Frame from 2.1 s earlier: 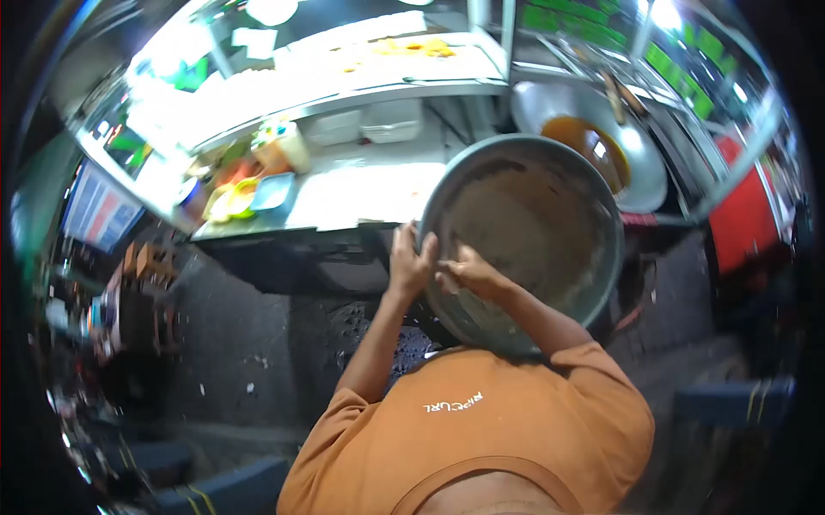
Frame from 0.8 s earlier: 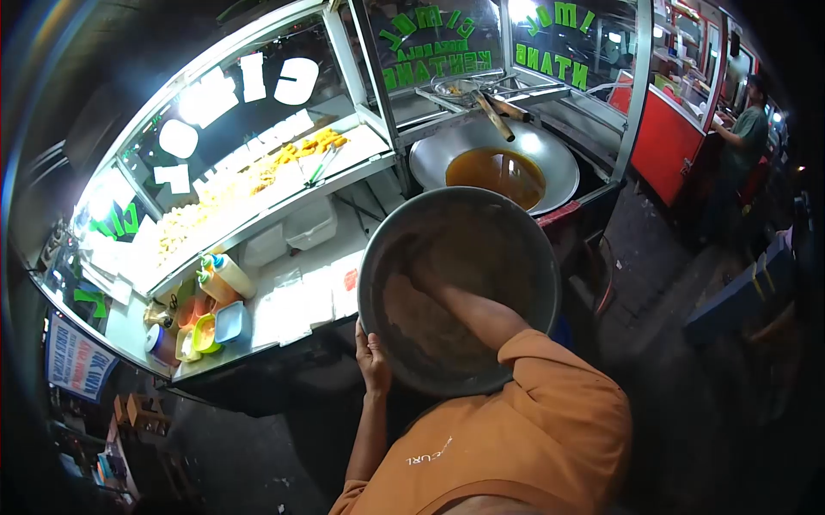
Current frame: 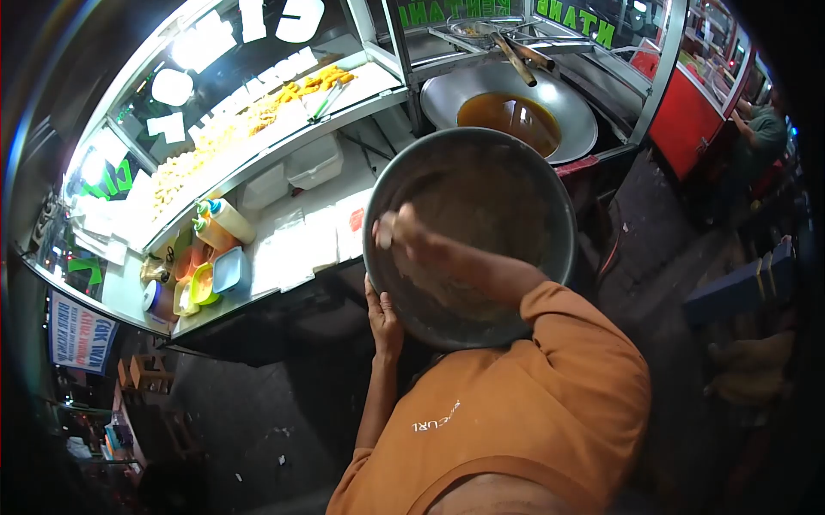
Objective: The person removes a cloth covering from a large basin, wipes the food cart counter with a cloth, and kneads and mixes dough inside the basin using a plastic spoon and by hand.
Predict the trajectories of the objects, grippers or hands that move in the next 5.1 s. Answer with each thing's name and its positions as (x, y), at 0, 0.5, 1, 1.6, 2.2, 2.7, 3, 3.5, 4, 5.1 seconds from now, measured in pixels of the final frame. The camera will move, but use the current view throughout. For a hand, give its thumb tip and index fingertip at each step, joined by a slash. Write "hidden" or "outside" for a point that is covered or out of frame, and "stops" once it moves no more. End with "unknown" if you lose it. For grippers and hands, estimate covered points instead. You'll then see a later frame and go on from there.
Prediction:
large grey basin: (469, 238) (466, 237) (463, 237) (460, 241) (462, 242) (467, 245) (473, 251) (455, 253) (442, 252) (441, 246)
white plastic spoon: (387, 229) (414, 194) (379, 248) (397, 180) (400, 228) (398, 268) (397, 292) (386, 271) (379, 241) (385, 222)
beige dough: (472, 232) (461, 239) (459, 230) (453, 250) (469, 235) (476, 240) (475, 231) (455, 241) (418, 261) (439, 236)
left hand: (383, 293)/(369, 273) (384, 299)/(368, 279) (388, 302)/(368, 283) (393, 315)/(369, 299) (383, 313)/(373, 303) (357, 247)/(364, 243) (373, 279)/(375, 271) (373, 305)/(367, 288) (376, 319)/(363, 305) (354, 294)/(340, 275)
right hand: (381, 223)/(380, 229) (389, 199)/(383, 207) (366, 243)/(368, 234) (393, 183)/(390, 188) (396, 221)/(391, 234) (384, 283)/(379, 279) (386, 279)/(376, 280) (378, 265)/(372, 265) (367, 233)/(358, 242) (367, 223)/(363, 217)

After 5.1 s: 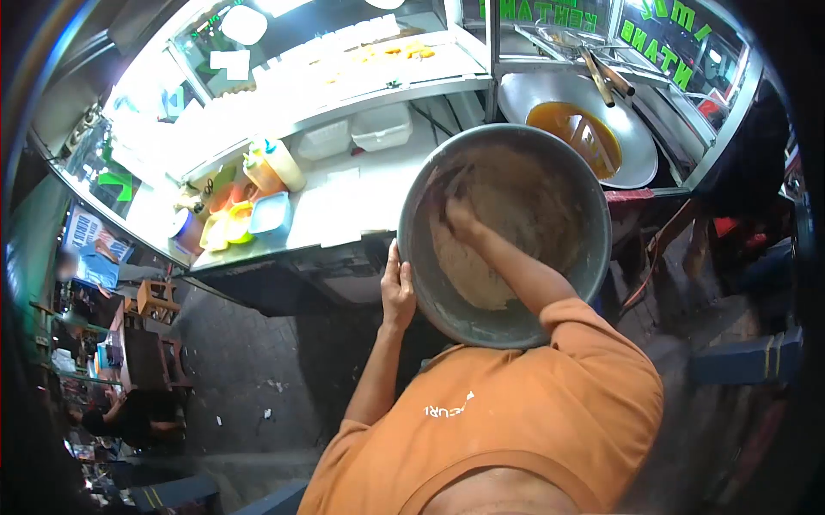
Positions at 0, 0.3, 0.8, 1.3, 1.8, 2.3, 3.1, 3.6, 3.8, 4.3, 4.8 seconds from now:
white plastic spoon: (450, 200) (426, 207) (435, 200) (426, 227) (432, 251) (423, 250) (452, 210) (452, 203) (418, 234) (444, 197) (462, 192)
beige dough: (503, 227) (500, 222) (504, 221) (517, 222) (501, 227) (498, 240) (497, 239) (494, 233) (494, 232) (490, 237) (481, 239)
left hand: (407, 263)/(396, 241) (405, 262)/(390, 238) (409, 266)/(391, 240) (422, 277)/(402, 246) (394, 250)/(384, 236) (403, 267)/(393, 246) (403, 261)/(398, 238) (399, 268)/(391, 244) (400, 268)/(391, 244) (403, 279)/(392, 254) (407, 300)/(393, 272)
right hand: (432, 196)/(428, 189) (421, 198)/(414, 199) (427, 195)/(424, 189) (419, 226)/(422, 202) (428, 257)/(418, 244) (416, 240)/(410, 235) (436, 204)/(431, 205) (444, 193)/(435, 197) (419, 219)/(407, 228) (446, 188)/(435, 194) (470, 177)/(455, 174)

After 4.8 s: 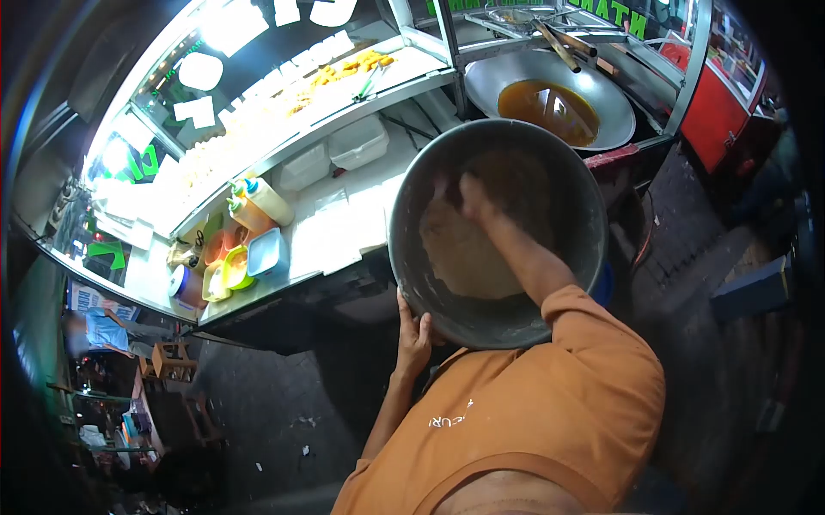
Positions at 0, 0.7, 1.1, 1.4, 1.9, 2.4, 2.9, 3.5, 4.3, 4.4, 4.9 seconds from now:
large grey basin: (498, 234) (503, 228) (497, 232) (491, 228) (494, 229) (493, 230) (492, 231) (483, 231) (478, 230) (479, 226) (469, 226)
white plastic spoon: (452, 189) (443, 205) (416, 227) (448, 187) (428, 189) (457, 181) (468, 268) (508, 208) (535, 184) (530, 187) (506, 182)
beige dough: (482, 232) (495, 220) (489, 218) (481, 225) (486, 224) (482, 226) (483, 225) (477, 231) (480, 233) (479, 229) (469, 235)
left hand: (422, 310)/(402, 284) (406, 263)/(394, 239) (407, 278)/(392, 256) (407, 289)/(391, 267) (413, 294)/(394, 272) (416, 294)/(393, 272) (412, 294)/(391, 273) (405, 297)/(384, 278) (392, 268)/(372, 251) (392, 262)/(373, 246) (388, 274)/(360, 257)
right hand: (457, 173)/(441, 173) (433, 193)/(421, 193) (417, 208)/(405, 209) (438, 177)/(427, 178) (433, 177)/(422, 175) (464, 160)/(455, 161) (463, 271)/(448, 256) (502, 205)/(509, 192) (523, 184)/(523, 180) (529, 172)/(527, 167) (502, 186)/(506, 183)

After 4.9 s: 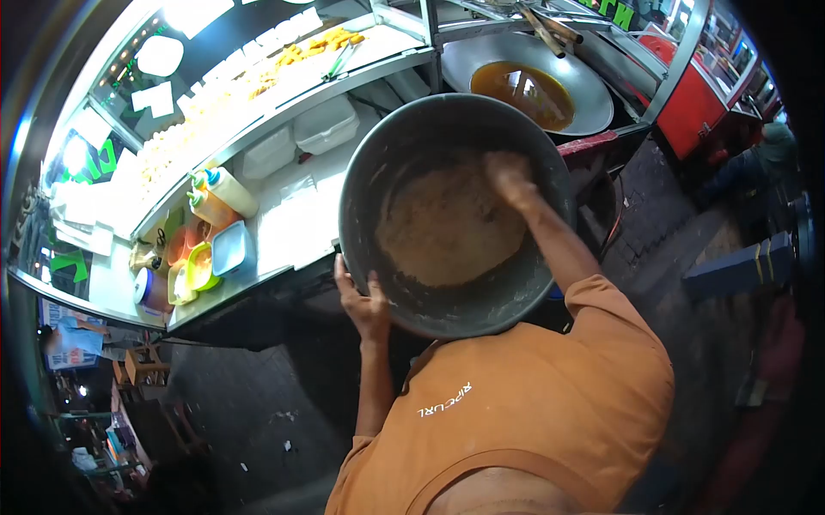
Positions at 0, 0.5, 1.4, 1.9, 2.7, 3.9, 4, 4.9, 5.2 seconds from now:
large grey basin: (456, 216) (457, 218) (457, 215) (456, 216) (459, 217) (437, 213) stops
white plastic spoon: (490, 167) (444, 208) (428, 242) (430, 237) (437, 171) (397, 214) (389, 220) (480, 180) (431, 252)
beige dough: (451, 223) (443, 234) (447, 226) (447, 227) (449, 235) (430, 244) (430, 248) (433, 242) (420, 239)
left hand: (370, 271)/(338, 253) (371, 276)/(343, 258) (378, 278)/(355, 263) (372, 278)/(349, 263) (376, 273)/(351, 254) (361, 283)/(327, 263) (351, 279)/(321, 259) (355, 288)/(335, 276) (355, 281)/(335, 269)
right hand: (487, 172)/(490, 168) (446, 209)/(444, 199) (444, 245)/(432, 231) (437, 245)/(427, 232) (422, 159)/(419, 163) (394, 213)/(388, 205) (387, 232)/(376, 228) (484, 191)/(484, 183) (432, 266)/(428, 254)

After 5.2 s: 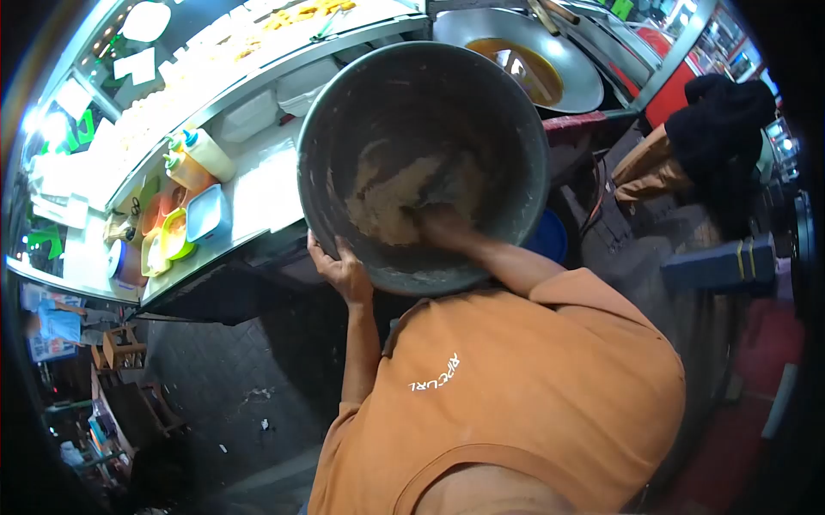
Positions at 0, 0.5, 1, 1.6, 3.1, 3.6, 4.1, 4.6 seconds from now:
white plastic spoon: (415, 214) (408, 215) (417, 216) (443, 222) (394, 147) (410, 151) (417, 181) (431, 204)
beige dough: (404, 200) (398, 211) (400, 219) (400, 219) (409, 223) (415, 227) (421, 227) (424, 233)
left hand: (336, 239)/(315, 226) (327, 230)/(304, 219) (327, 234)/(308, 225) (337, 244)/(324, 233) (326, 222)/(302, 208) (338, 234)/(313, 222) (341, 233)/(320, 218) (343, 235)/(323, 220)
right hand: (416, 228)/(411, 216) (420, 226)/(418, 217) (430, 224)/(425, 218) (453, 230)/(446, 220) (389, 160)/(381, 152) (409, 155)/(403, 142) (416, 184)/(404, 171) (437, 215)/(430, 196)

